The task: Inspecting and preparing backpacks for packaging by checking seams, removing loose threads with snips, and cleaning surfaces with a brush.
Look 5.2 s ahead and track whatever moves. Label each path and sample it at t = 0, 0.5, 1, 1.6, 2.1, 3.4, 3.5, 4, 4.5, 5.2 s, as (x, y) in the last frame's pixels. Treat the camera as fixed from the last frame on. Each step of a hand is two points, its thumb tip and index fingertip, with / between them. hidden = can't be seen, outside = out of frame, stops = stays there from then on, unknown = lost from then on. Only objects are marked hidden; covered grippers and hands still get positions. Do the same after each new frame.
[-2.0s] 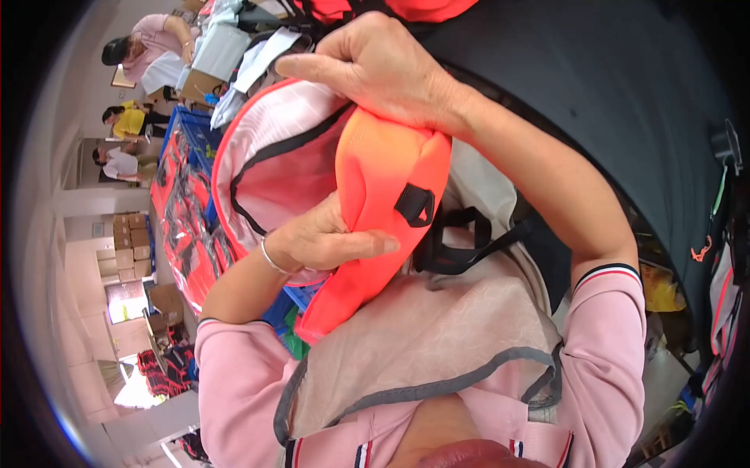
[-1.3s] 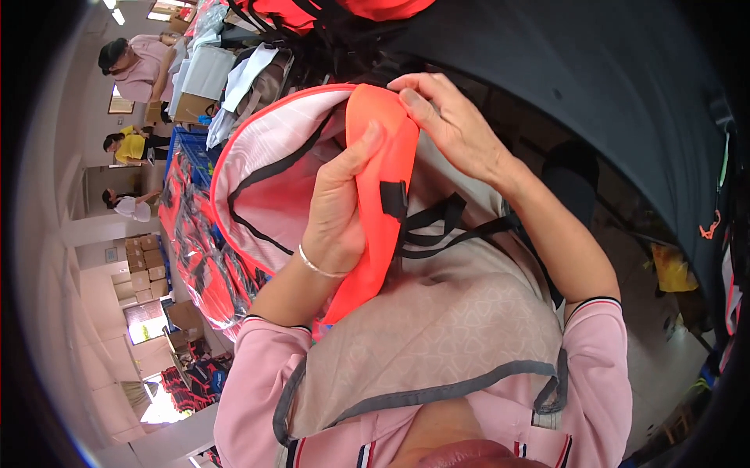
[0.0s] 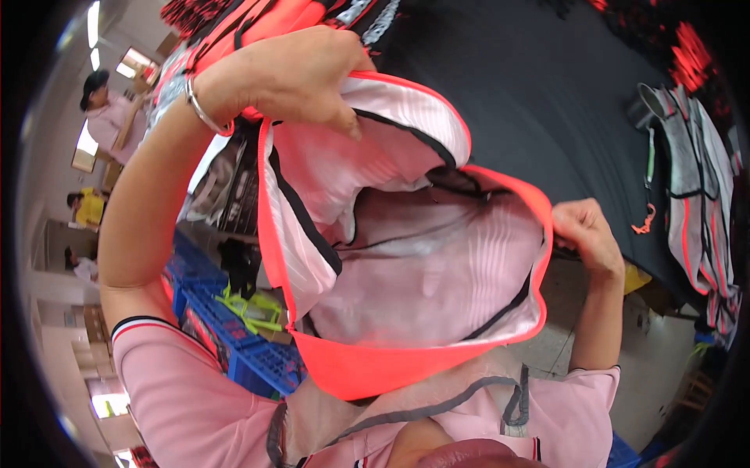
neon orange and black backpack: (398, 240) (394, 239) (391, 241) (393, 224) (378, 230) (397, 264) (396, 266) (388, 221) (380, 191) (375, 173)
left hand: (332, 128)/(352, 86) (413, 140)/(399, 81) (438, 90)/(448, 76) (428, 112)/(432, 116) (405, 129)/(419, 121) (336, 272)/(351, 210) (339, 279)/(353, 215) (278, 153)/(272, 133) (279, 124)/(282, 99) (243, 121)/(238, 105)
right hand: (552, 214)/(558, 240) (437, 205)/(418, 167) (449, 108)/(463, 105) (457, 131)/(469, 125) (450, 123)/(472, 113) (370, 218)/(320, 167) (369, 219)/(323, 167) (345, 146)/(336, 115) (398, 60)/(395, 75) (398, 58)/(403, 62)

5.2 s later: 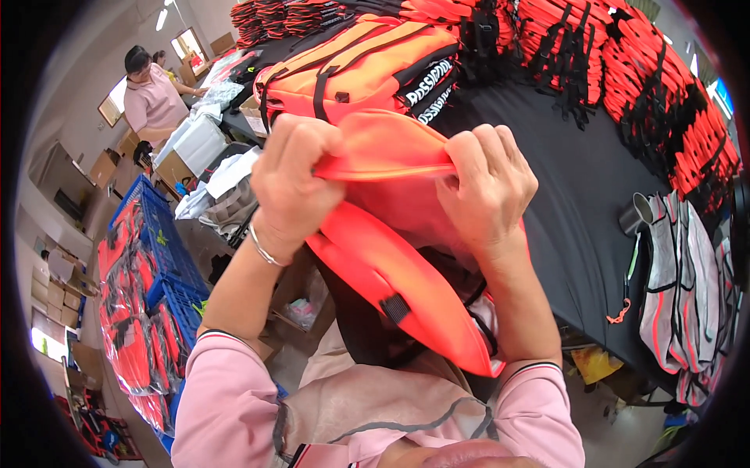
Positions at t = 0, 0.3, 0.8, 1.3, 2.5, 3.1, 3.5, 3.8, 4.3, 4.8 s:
neon orange and black backpack: (404, 240) (402, 242) (420, 237) (488, 257) (605, 93) (516, 208) (492, 216) (512, 220) (528, 202) (539, 189)
left hand: (326, 163)/(339, 152) (309, 151)/(310, 139) (347, 144)/(346, 112) (362, 217)/(354, 199) unknown
right hand: (456, 158)/(462, 164) (466, 170)/(468, 166) (513, 168)/(510, 155) (583, 190)/(586, 195) unknown

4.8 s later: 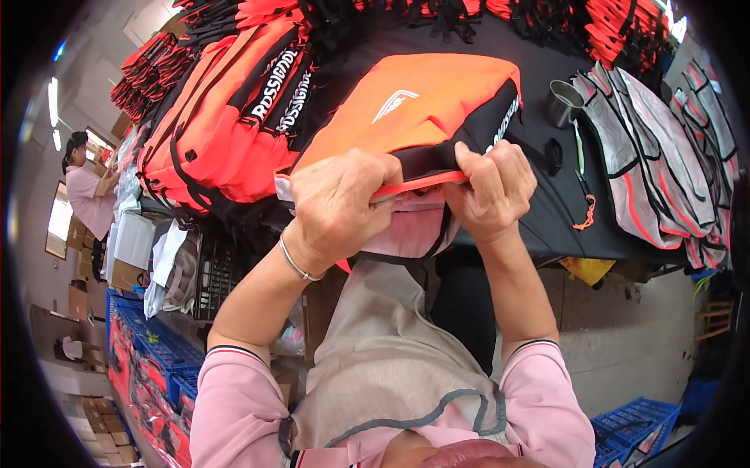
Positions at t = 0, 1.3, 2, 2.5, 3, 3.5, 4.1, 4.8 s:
neon orange and black backpack: (410, 140) (449, 204) (385, 234) (391, 194) (407, 197) (407, 178) (416, 115) (462, 159)
left hand: (376, 187)/(389, 180) (400, 268)/(393, 246) (339, 307)/(356, 281) (359, 246)/(367, 229) (365, 140)/(357, 140) (351, 95)/(336, 43) (265, 30)/outside (265, 57)/(269, 43)
right hand: (453, 158)/(460, 148) (433, 282)/(444, 252) (375, 299)/(386, 285) (403, 264)/(410, 247) (457, 110)/(444, 94) (457, 91)/(465, 98) (576, 115)/(582, 80) (630, 36)/(620, 23)

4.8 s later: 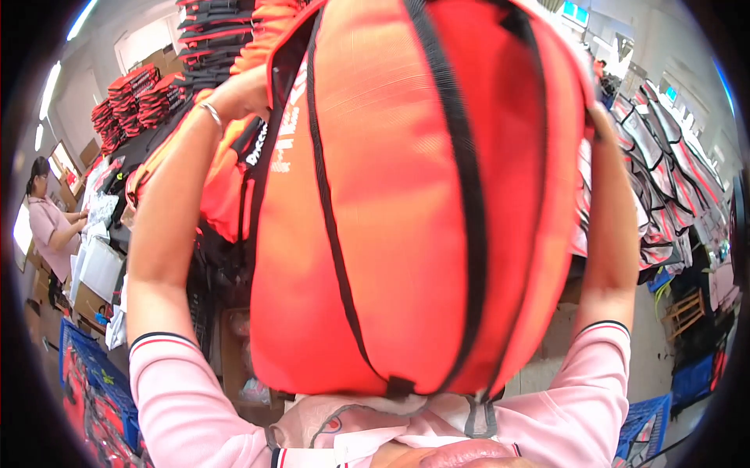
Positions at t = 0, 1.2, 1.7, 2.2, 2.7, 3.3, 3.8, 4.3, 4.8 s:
neon orange and black backpack: (416, 205) (377, 264) (381, 260) (374, 267) (388, 261) (392, 264) (370, 264) (367, 253) (330, 267)
left hand: (274, 109)/(278, 98) (396, 159)/(399, 137) (394, 220)/(414, 208) (400, 261)/(378, 269) (424, 241)/(425, 238) (412, 237)/(409, 225) (315, 175)/(321, 170) (310, 160)/(313, 147) (330, 227)/(338, 207)
right hand: (553, 91)/(545, 83) (439, 170)/(437, 163) (451, 231)/(440, 206) (416, 266)/(431, 281) (423, 183)/(429, 213) (422, 176)/(429, 205) (474, 173)/(476, 204) (399, 140)/(408, 127) (372, 223)/(355, 210)

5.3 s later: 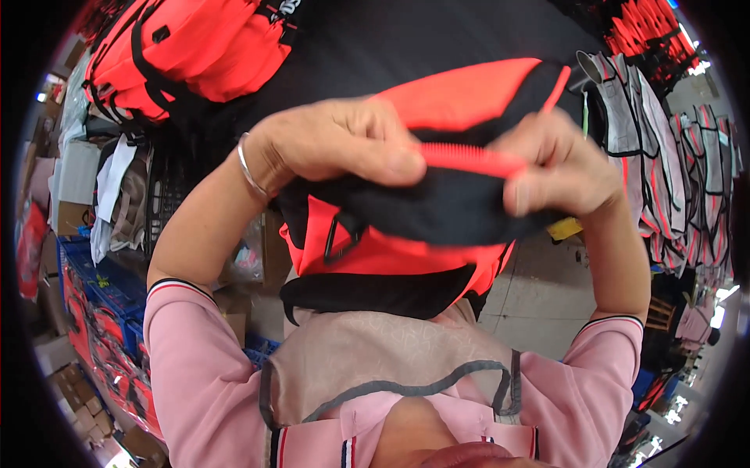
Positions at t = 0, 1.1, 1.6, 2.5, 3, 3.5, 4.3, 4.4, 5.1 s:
neon orange and black backpack: (416, 199) (414, 143) (433, 132) (420, 142) (423, 155) (425, 157) (430, 150) (428, 150) (422, 166)
black thread snips with orange cord: (585, 155) (585, 155) (585, 155) (585, 155) (585, 155) (585, 155) (583, 178) (583, 180) (533, 94)
left hand: (401, 237)/(388, 204) (257, 35)/(291, 14) (363, 7)/outside (433, 24)/(433, 15) (429, 29)/(419, 27) (430, 30)/(437, 14) (480, 114)/(480, 81) (480, 117)/(481, 85) (475, 124)/(479, 99)
right hand: (495, 199)/(498, 206) (536, 81)/(533, 41) (518, 36)/(522, 29) (477, 26)/(496, 15) (472, 27)/(474, 30) (580, 150)/(585, 145) (583, 189)/(590, 179) (586, 195)/(591, 185) (528, 98)/(531, 101)

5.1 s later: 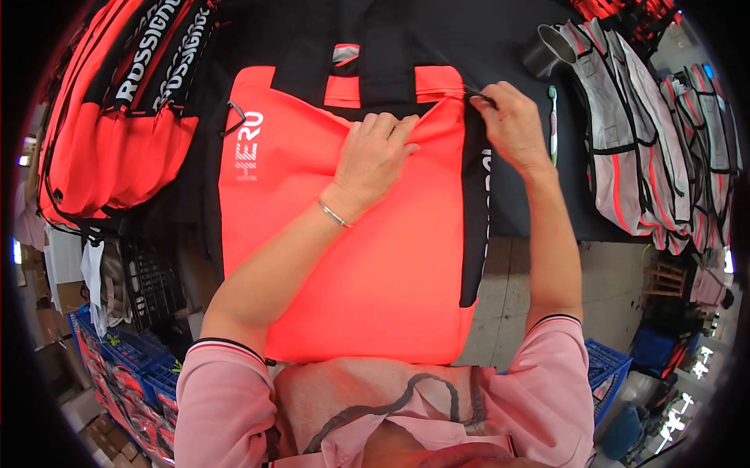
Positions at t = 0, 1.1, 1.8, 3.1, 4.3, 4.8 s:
black thread snips with orange cord: (480, 96) (483, 88) (480, 95) (397, 112) (479, 94) (484, 95)
left hand: (414, 148)/(412, 116) (419, 104)/(409, 98) (370, 131)/(365, 118) (368, 117)/(363, 119) (432, 190)/(428, 148) (337, 135)/(337, 116)
right hand: (478, 99)/(483, 101) (452, 98)/(472, 103) (454, 103)/(474, 102) (398, 116)/(411, 102) (456, 99)/(473, 94) (464, 99)/(479, 94)

